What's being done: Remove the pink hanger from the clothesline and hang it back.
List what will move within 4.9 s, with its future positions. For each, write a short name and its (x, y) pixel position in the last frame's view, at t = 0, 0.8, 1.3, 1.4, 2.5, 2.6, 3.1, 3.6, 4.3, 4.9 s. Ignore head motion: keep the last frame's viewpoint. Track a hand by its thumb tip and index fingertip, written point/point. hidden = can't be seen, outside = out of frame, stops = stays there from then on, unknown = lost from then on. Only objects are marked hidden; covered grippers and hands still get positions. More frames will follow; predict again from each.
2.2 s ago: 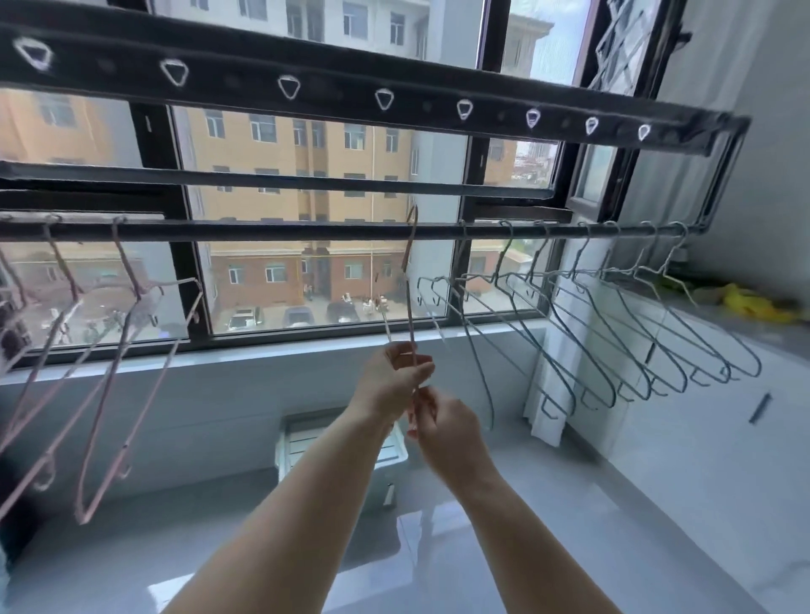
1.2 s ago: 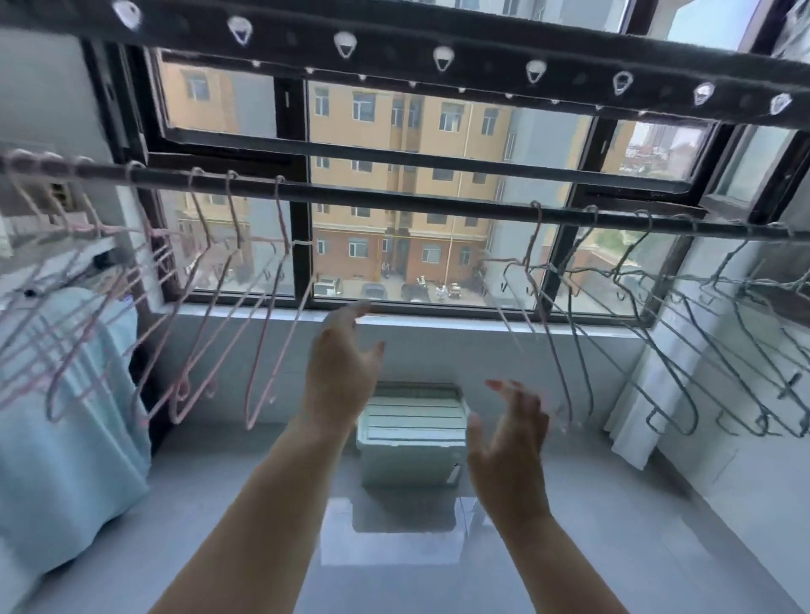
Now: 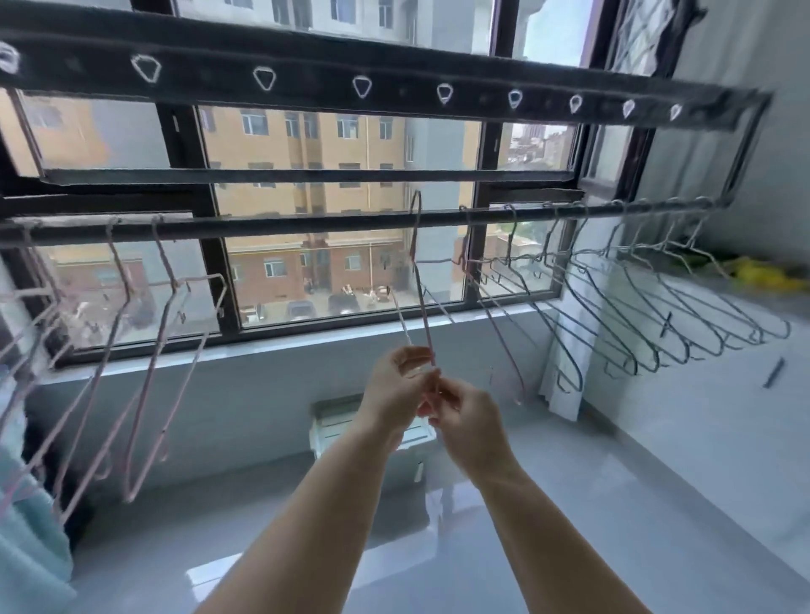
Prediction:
pink wire hanger: (171, 354) (171, 354) (188, 349) (194, 347) (349, 316) (352, 318) (359, 328) stops
pink wire hanger: (114, 361) (114, 361) (147, 354) (154, 353) (146, 338) (142, 339) (170, 344) (214, 344) (296, 333) (298, 336)
left hand: (439, 372)/(436, 359) (427, 368)/(403, 343) (151, 389)/(154, 370) (152, 400)/(164, 394) (182, 419)/(145, 369) (173, 425)/(143, 373) (187, 424)/(176, 380) (250, 424)/(239, 379) (329, 405)/(327, 374) (317, 415)/(316, 372)
right hand: (428, 390)/(414, 393) (450, 396)/(462, 361) (133, 452)/(145, 424) (144, 443)/(141, 431) (389, 355)/(373, 352) (389, 362)/(373, 359) (367, 388)/(389, 361) (232, 441)/(235, 416) (320, 421)/(313, 402) (302, 434)/(295, 419)

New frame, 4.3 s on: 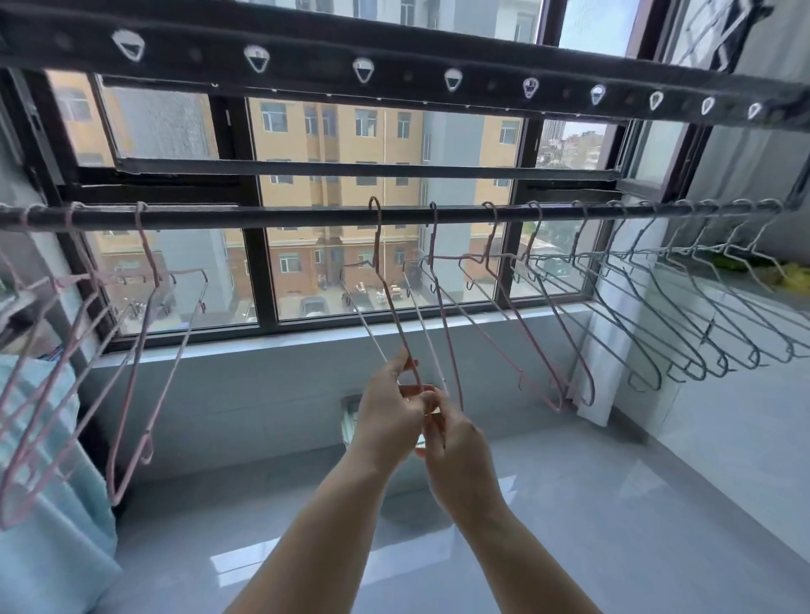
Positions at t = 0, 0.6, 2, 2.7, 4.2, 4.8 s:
pink wire hanger: (386, 323) (378, 328) (117, 365) stops
pink wire hanger: (152, 348) (152, 348) (227, 330) (283, 338) (146, 362) (146, 362)
pink wire hanger: (76, 354) (76, 354) (76, 354) (76, 354) (190, 340) (172, 354)
left hand: (428, 394)/(428, 364) (417, 404)/(411, 362) (259, 391)/(262, 366) (320, 397)/(315, 368) (243, 392)/(253, 368) (215, 392)/(203, 356)
right hand: (424, 410)/(412, 391) (405, 422)/(394, 407) (244, 428)/(228, 425) (314, 428)/(304, 407) (220, 449)/(180, 444) (226, 447)/(236, 412)

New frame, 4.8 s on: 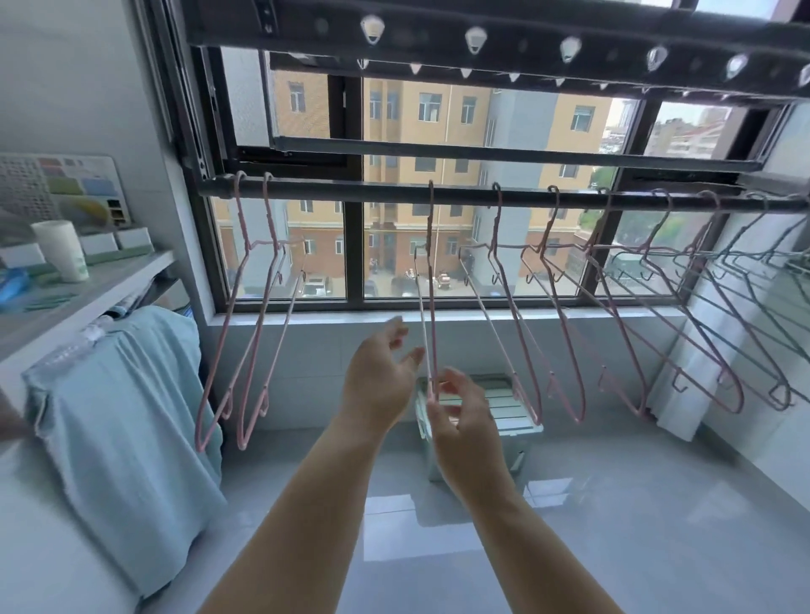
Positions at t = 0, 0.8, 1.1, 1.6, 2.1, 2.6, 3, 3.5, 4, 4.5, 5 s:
pink wire hanger: (428, 310) outside hidden hidden hidden hidden hidden hidden hidden hidden hidden
pink wire hanger: (267, 317) (300, 309) (349, 308) (317, 318) (317, 318) (317, 318) (317, 318) (317, 318) (311, 310) (322, 310) (318, 313)
pink wire hanger: (237, 317) (237, 317) (237, 317) (237, 317) (253, 314) (282, 314) (265, 313) (244, 312) stops
left hand: (422, 350)/(402, 318) (313, 354)/(324, 340) (354, 356)/(365, 342) (292, 332)/(275, 292) (235, 365)/(245, 349) (261, 369)/(265, 340) (250, 371)/(253, 342) (240, 368)/(241, 342) (323, 340)/(336, 342) (327, 347)/(335, 339) (330, 353)/(335, 343)
right hand: (431, 400)/(432, 371) (306, 393)/(293, 373) (347, 392)/(333, 371) (322, 403)/(348, 350) (223, 401)/(217, 379) (253, 406)/(241, 380) (248, 410)/(232, 387) (235, 403)/(235, 372) (318, 403)/(307, 359) (305, 407)/(298, 355) (314, 410)/(323, 371)

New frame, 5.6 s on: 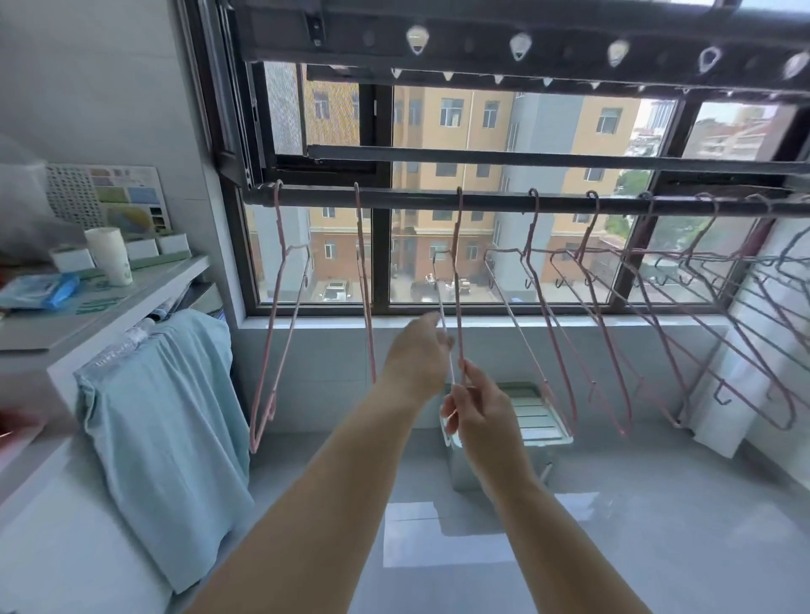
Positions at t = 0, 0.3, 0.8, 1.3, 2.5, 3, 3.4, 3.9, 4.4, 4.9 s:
pink wire hanger: (639, 314) (639, 314) (639, 314) (639, 314) (639, 314) (639, 314) (639, 314) (639, 314) (639, 314) (659, 319)
pink wire hanger: (585, 314) (585, 314) (585, 314) (585, 314) (585, 314) (585, 314) (592, 316) (562, 309) (551, 313) (555, 319)
pink wire hanger: (534, 314) (534, 314) (534, 314) (565, 311) (503, 316) stops
left hand: (451, 331)/(441, 310) (447, 346)/(447, 323) (433, 351)/(426, 322) (571, 357)/(562, 348) (518, 362)/(519, 345) (514, 364)/(506, 337) (600, 343)/(577, 322) (591, 355)/(581, 335) (573, 359)/(563, 337) (659, 352)/(635, 326)
right hand: (455, 384)/(448, 358) (444, 382)/(438, 351) (497, 364)/(516, 335) (578, 393)/(562, 373) (516, 406)/(515, 367) (544, 403)/(546, 365) (619, 401)/(605, 383) (585, 401)/(583, 371) (573, 402)/(565, 381) (686, 386)/(671, 368)

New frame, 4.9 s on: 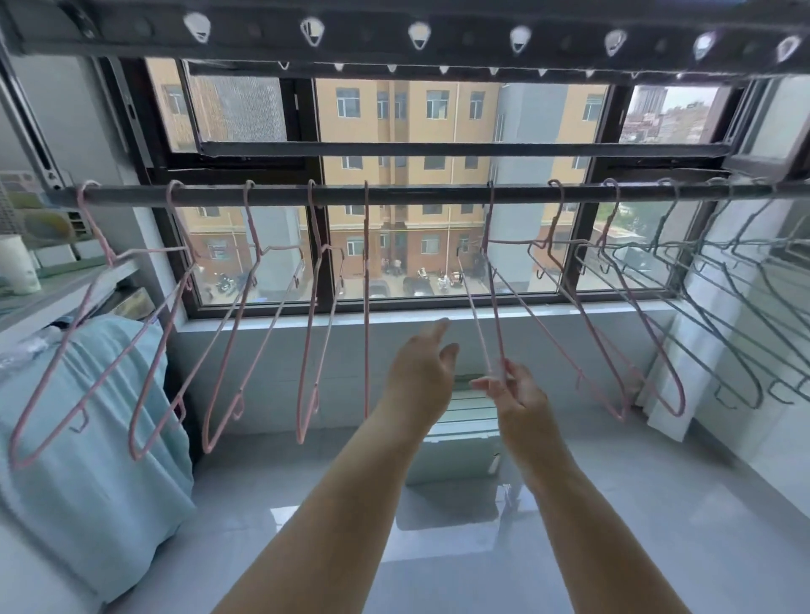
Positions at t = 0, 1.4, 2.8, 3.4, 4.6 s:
pink wire hanger: (620, 304) (620, 304) (620, 304) (620, 304) (551, 307)
pink wire hanger: (566, 306) (566, 306) (475, 304) (464, 311) (464, 311)
pink wire hanger: (489, 310) (421, 311) stops
left hand: (454, 345)/(445, 318) (536, 352)/(513, 315) (512, 378)/(516, 360) (556, 365)/(539, 320) (586, 354)/(582, 342)
right hand: (488, 379)/(485, 360) (591, 392)/(596, 364) (511, 416)/(498, 385) (656, 381)/(679, 353) (594, 411)/(579, 400)

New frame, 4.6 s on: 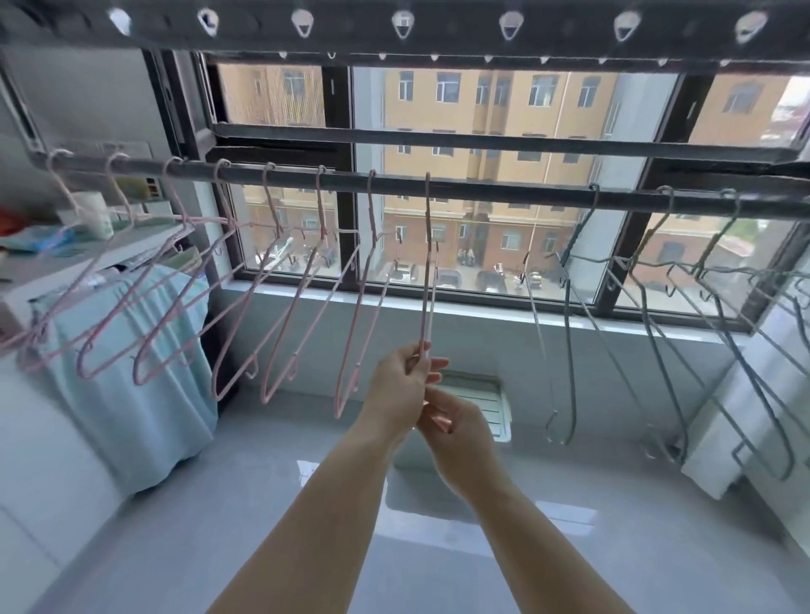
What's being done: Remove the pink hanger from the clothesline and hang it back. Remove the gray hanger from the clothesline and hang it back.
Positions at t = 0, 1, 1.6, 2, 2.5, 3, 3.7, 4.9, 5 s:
gray wire hanger: (554, 323) (549, 315) (486, 306) (477, 303) stops
gray wire hanger: (639, 327) (639, 327) (639, 327) (639, 327) (639, 327) (646, 316) (578, 319) stops
gray wire hanger: (715, 335) (715, 335) (715, 335) (715, 335) (715, 335) (715, 335) (715, 335) (685, 328) (693, 328)
left hand: (425, 353)/(434, 342) (449, 351)/(434, 308) (487, 348)/(481, 325) (481, 354)/(478, 333) (529, 362)/(515, 310) (658, 385)/(648, 374) (572, 380)/(572, 355) (691, 388)/(674, 367) (693, 387)/(676, 367)
right hand: (413, 410)/(398, 395) (529, 382)/(529, 361) (474, 376)/(463, 361) (464, 378)/(448, 372) (510, 391)/(530, 369) (641, 434)/(629, 409) (566, 421)/(568, 389) (674, 430)/(658, 414) (677, 426)/(665, 409)

